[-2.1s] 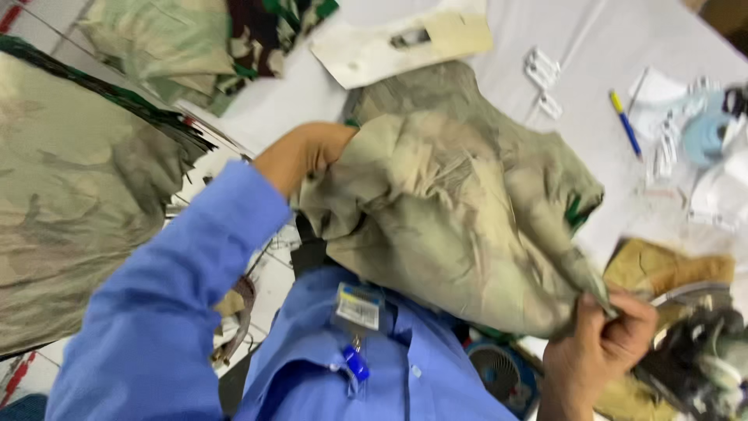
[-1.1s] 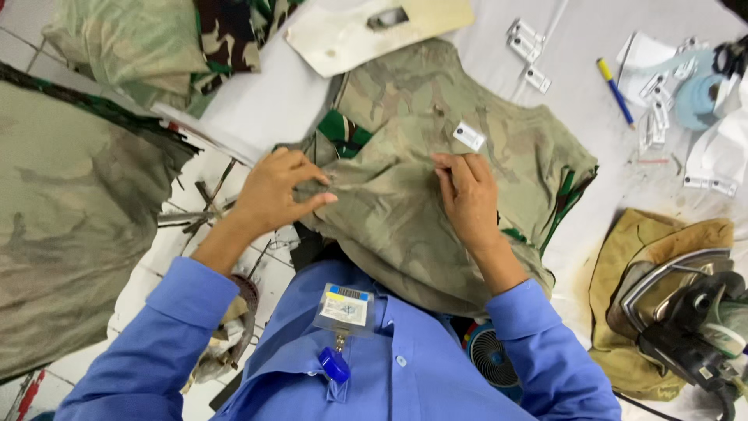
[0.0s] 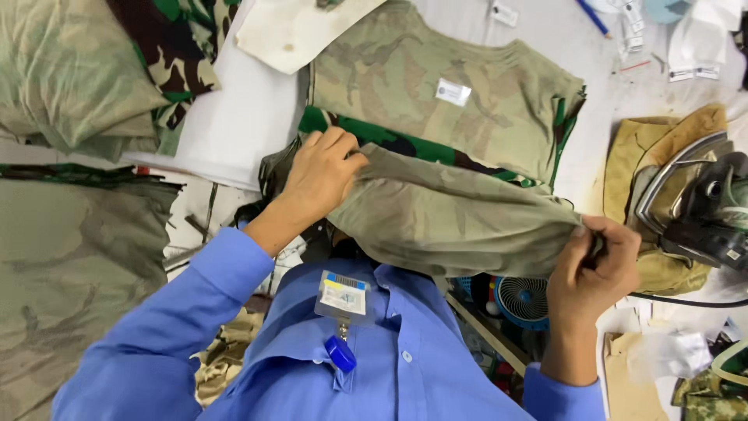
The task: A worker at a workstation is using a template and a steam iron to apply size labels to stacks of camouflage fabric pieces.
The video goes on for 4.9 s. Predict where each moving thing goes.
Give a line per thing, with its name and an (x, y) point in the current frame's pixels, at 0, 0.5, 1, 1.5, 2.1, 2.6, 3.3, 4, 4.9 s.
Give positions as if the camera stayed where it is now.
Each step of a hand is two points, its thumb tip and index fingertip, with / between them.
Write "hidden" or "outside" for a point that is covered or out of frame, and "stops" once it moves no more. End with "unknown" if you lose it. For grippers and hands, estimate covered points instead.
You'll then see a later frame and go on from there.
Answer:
white cardboard neckline template: (302, 23) (302, 23) (302, 23) (302, 23) (302, 23) (302, 23) (302, 23) outside (447, 99)
camouflage fabric pieces: (450, 216) (456, 254) (479, 287) (492, 302) (426, 143) (426, 154) (434, 150) stops
left hand: (352, 178)/(361, 167) (394, 246)/(385, 240) (386, 267)/(373, 282) (328, 295)/(322, 298) (376, 49)/(375, 39) (372, 112)/(371, 117) (419, 104)/(412, 40) (258, 17)/(248, 22) (383, 52)/(384, 37)
right hand: (592, 234)/(593, 229) (533, 282)/(526, 275) (614, 332)/(616, 324) (731, 367)/(738, 367) (545, 103)/(553, 98) (522, 101)/(520, 85) (509, 104)/(525, 75) (507, 108)/(526, 79) (525, 109)/(534, 120)

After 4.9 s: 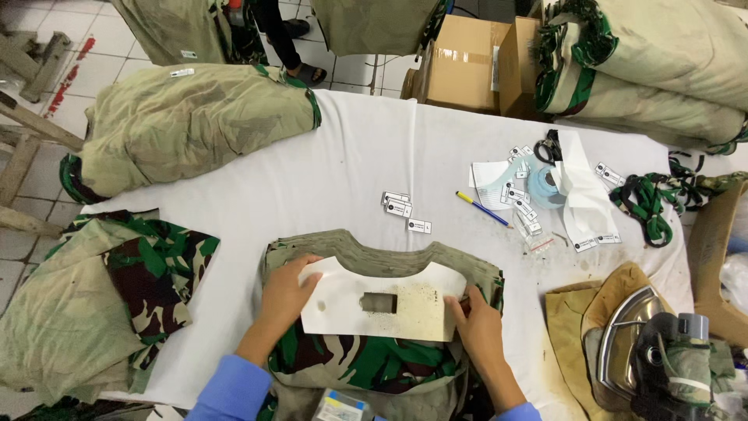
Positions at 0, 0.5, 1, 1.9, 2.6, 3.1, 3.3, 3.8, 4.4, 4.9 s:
small white size label: hidden hidden hidden hidden (496, 185) (479, 197) (476, 251) (483, 244) (505, 199) hidden
small white size label: hidden hidden hidden hidden (487, 176) (448, 204) (448, 204) (448, 204) hidden hidden
left hand: (319, 280)/(321, 265) (369, 320)/(362, 287) (372, 316)/(366, 283) (383, 299)/(376, 266) (369, 314)/(363, 284) stops
right hand: (448, 304)/(461, 308) (490, 262)/(488, 261) (523, 172)/(520, 169) (522, 179)/(526, 176) (491, 190)/(510, 192) (475, 207)/(486, 208) (473, 249)/(466, 248) (471, 245)/(472, 250) (491, 208)/(504, 208) (511, 170)/(519, 167)

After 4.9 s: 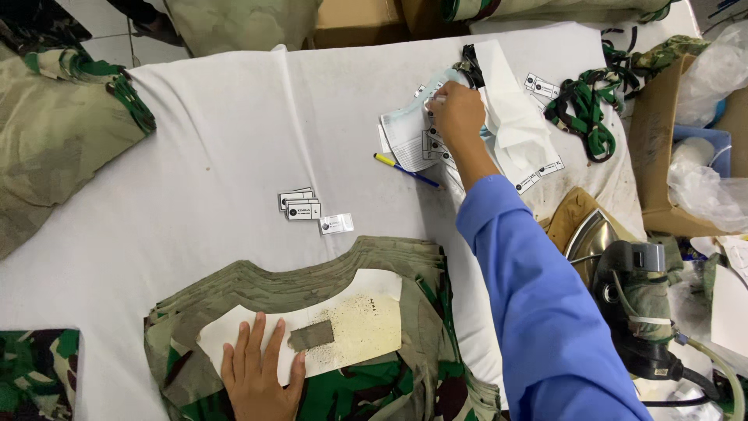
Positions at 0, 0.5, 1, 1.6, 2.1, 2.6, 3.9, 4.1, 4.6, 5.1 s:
small white size S label: hidden (435, 98) (391, 186) (391, 180) (395, 177) (408, 215) (354, 319) (353, 321) (330, 333) (314, 339)
right hand: (429, 109)/(438, 102) (444, 105)/(445, 100) (413, 188)/(416, 183) (402, 190)/(406, 185) (405, 193)/(409, 179) (404, 232)/(410, 233) (368, 321)/(359, 324) (367, 321)/(358, 324) (343, 338)/(335, 333) (328, 348)/(335, 327)

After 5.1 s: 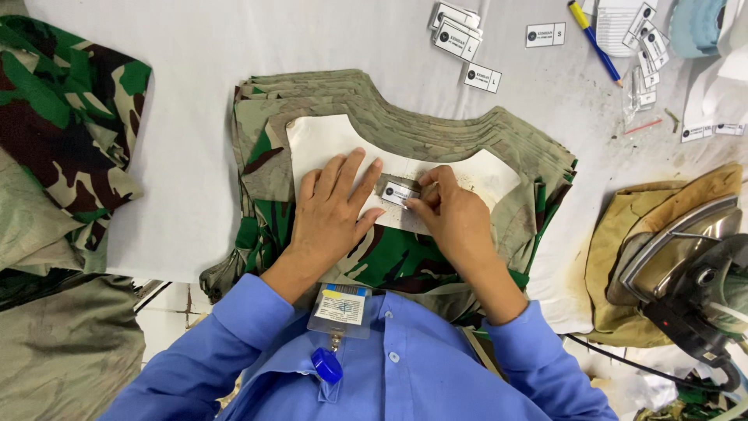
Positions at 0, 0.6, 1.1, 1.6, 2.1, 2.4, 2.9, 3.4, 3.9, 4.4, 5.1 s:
white cardboard neckline template: (397, 185) (397, 185) (397, 185) (397, 185) (397, 185) (397, 185) (397, 185) (397, 185) (384, 132) (396, 4) (396, 4)
steam iron: (690, 275) (690, 275) (690, 275) (681, 271) (528, 249) (475, 231) (463, 231) (673, 265) stops
camouflage fabric pieces: (392, 246) (392, 246) (392, 246) (392, 246) (392, 246) (392, 246) (392, 246) (392, 246) (384, 282) (405, 265) (394, 232)
left hand: (384, 212)/(381, 169) (384, 214)/(381, 178) (375, 222)/(386, 188) (375, 222)/(386, 188) (377, 218)/(385, 187) (376, 219)/(384, 188) (335, 163)/(308, 123) (311, 144)/(303, 136) (257, 98)/(239, 67) (302, 240)/(294, 231) (276, 138)/(266, 125)
right hand: (411, 209)/(427, 192) (421, 215)/(416, 196) (564, 218)/(562, 205) (741, 267)/(727, 269) (554, 248)/(555, 221) (458, 263)/(485, 234) (449, 264)/(476, 234) outside/(730, 264) (496, 274)/(488, 267) (540, 255)/(543, 249) (534, 215)/(546, 199)

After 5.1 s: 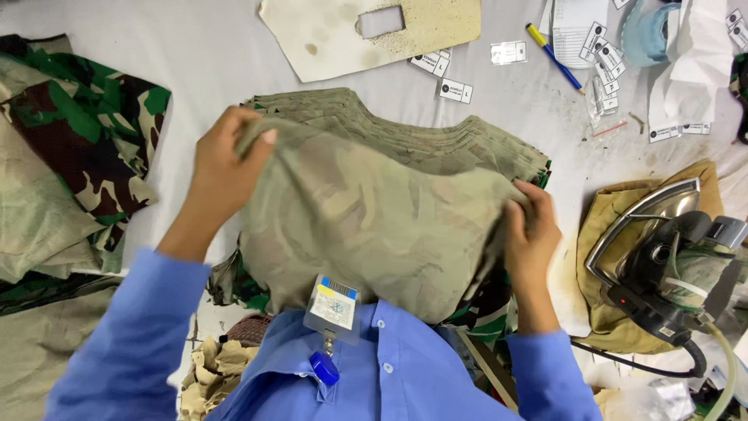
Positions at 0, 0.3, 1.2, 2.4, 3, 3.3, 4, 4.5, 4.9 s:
white cardboard neckline template: (374, 28) (374, 28) (374, 28) (392, 226) (393, 188) stops
small white size S label: (508, 53) (508, 53) (508, 53) (508, 53) (508, 53) (506, 46) (449, 198) (446, 199) (397, 190)
left hand: (270, 136)/(262, 126) (302, 154)/(305, 135) (376, 198)/(359, 130) (310, 176)/(303, 167) (387, 205)/(383, 169) stops
right hand: (510, 204)/(520, 188) (509, 199)/(515, 180) (438, 205)/(465, 167) (491, 226)/(489, 229) (499, 166)/(514, 165) (513, 56)/(529, 52) (462, 213)/(457, 207) (456, 209)/(457, 207) (409, 201)/(417, 184)

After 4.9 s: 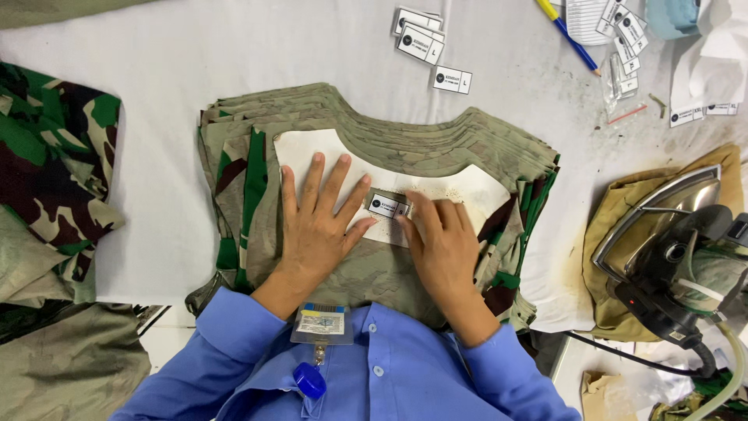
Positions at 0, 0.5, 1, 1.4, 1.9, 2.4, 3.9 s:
steam iron: (669, 251) (669, 251) (665, 246) (603, 274) (458, 252) (441, 258) outside
small white size S label: (388, 207) (389, 205) (387, 208) (387, 210) (373, 208) hidden (387, 231)
left hand: (378, 222)/(371, 184) (373, 231)/(377, 194) (366, 231)/(373, 200) (357, 229)/(370, 203) (362, 234)/(368, 206) (314, 192)/(284, 160) (336, 329)/(343, 318)
right hand: (402, 218)/(410, 200) (411, 229)/(406, 209) (702, 248)/(735, 254) (668, 269)/(652, 278) (441, 283)/(468, 255) (435, 280)/(458, 258) (473, 309)/(482, 303)

